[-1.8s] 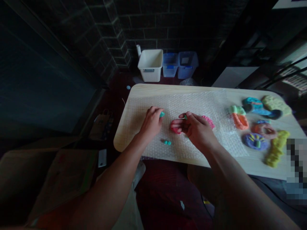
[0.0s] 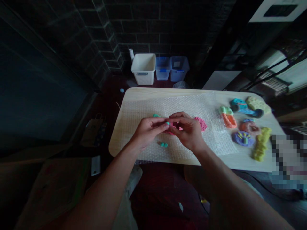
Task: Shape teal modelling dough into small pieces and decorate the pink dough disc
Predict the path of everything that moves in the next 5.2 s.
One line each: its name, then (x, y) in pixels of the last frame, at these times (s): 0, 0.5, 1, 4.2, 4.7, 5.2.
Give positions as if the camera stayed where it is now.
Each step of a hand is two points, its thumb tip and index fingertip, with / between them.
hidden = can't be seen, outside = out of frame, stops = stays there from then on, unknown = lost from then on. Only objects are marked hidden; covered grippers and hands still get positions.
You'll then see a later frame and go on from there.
small teal dough ball: (168, 123) (158, 119) (155, 117) (167, 119) (157, 118) (149, 118)
left hand: (171, 125)/(173, 122) (158, 120)/(158, 118) (157, 119)/(155, 118) unknown
right hand: (167, 126)/(165, 122) (165, 121)/(163, 121) (160, 118)/(156, 118) (166, 119)/(167, 126) (162, 122)/(164, 124) unknown

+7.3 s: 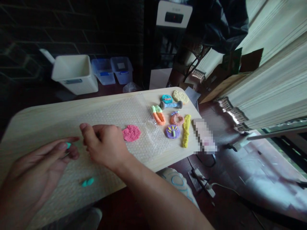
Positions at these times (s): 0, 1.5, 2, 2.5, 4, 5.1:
small teal dough ball: (68, 146) (59, 152) (73, 142) (86, 133) (79, 150) (57, 158)
joined pair of teal dough beads: (88, 182) (88, 182) (88, 182) (88, 182) (79, 159) (66, 162)
left hand: (71, 139)/(75, 139) (55, 150)/(60, 151) (48, 147)/(56, 148) (51, 151)/(60, 153) (79, 161)/(83, 159) (69, 163)/(71, 166)

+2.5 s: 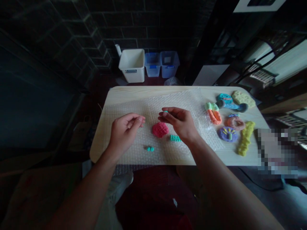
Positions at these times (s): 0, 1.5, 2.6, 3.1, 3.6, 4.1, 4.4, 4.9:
small teal dough ball: (166, 112) (168, 123) (155, 123) (158, 119) (158, 121) stops
joined pair of teal dough beads: (151, 149) (150, 130) (145, 129) (144, 126) (143, 122) (139, 121) (138, 121) (140, 123)
left hand: (144, 118)/(145, 122) (151, 132)/(152, 131) (146, 131)/(147, 133) (145, 127)/(149, 124) (145, 124)/(148, 120) (141, 123)/(145, 119) (139, 123)/(144, 119) (142, 125)/(145, 121)
right hand: (162, 112)/(163, 111) (169, 118)/(165, 125) (155, 121)/(150, 124) (158, 114)/(157, 119) (158, 116)/(161, 126) (156, 126)/(153, 119) (156, 120)/(153, 124) (156, 119)/(154, 121)

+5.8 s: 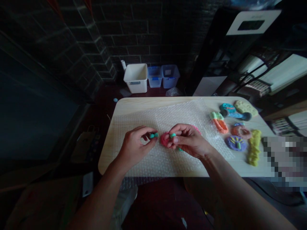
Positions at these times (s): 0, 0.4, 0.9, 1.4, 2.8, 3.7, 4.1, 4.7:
small teal dough ball: (173, 135) (172, 131) (171, 129) (173, 128) (179, 119) (179, 119) (179, 119) (175, 123)
joined pair of teal dough beads: (154, 135) (154, 136) (154, 144) (153, 141) hidden hidden hidden hidden
left hand: (155, 138)/(157, 133) (155, 138)/(157, 134) (158, 145)/(159, 147) (159, 143)/(157, 145) (164, 129)/(165, 131) (162, 130)/(162, 132) stops
right hand: (173, 139)/(171, 135) (172, 131)/(169, 131) (171, 131)/(173, 128) (171, 119)/(169, 129) (176, 118)/(174, 118) (175, 114)/(177, 130) (174, 116)/(172, 121) (174, 116)/(170, 123)

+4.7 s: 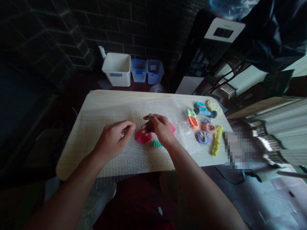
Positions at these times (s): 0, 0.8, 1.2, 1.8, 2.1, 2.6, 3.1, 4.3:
right hand: (147, 112)/(145, 119) (141, 119)/(145, 120) (146, 112)/(147, 124) (145, 114)/(148, 119) (142, 119)/(146, 116) (141, 120)/(142, 117) (142, 119)/(148, 119) (147, 113)/(146, 118)

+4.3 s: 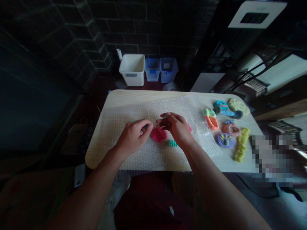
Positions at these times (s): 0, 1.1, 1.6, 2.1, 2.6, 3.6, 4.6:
small teal dough ball: hidden (167, 117) (166, 117) (167, 115) (167, 117) hidden (159, 119)
joined pair of teal dough beads: hidden (149, 127) (149, 126) (148, 126) (148, 126) (149, 126) (146, 121)
left hand: (152, 126)/(154, 129) (152, 128)/(153, 128) (152, 127)/(153, 128) (153, 127)/(154, 128) (153, 127)/(154, 128) (153, 127)/(154, 129) (150, 124)/(149, 120)
right hand: (164, 111)/(163, 117) (164, 111)/(164, 117) (163, 112)/(162, 116) (163, 114)/(164, 113) (160, 117)/(164, 116) (163, 112)/(163, 118) (156, 121)/(158, 118)

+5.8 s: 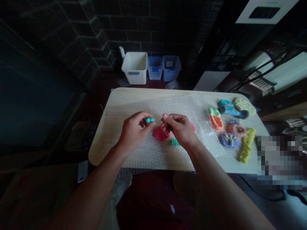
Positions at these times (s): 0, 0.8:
right hand: (162, 114)/(163, 123) (159, 122)/(158, 118)

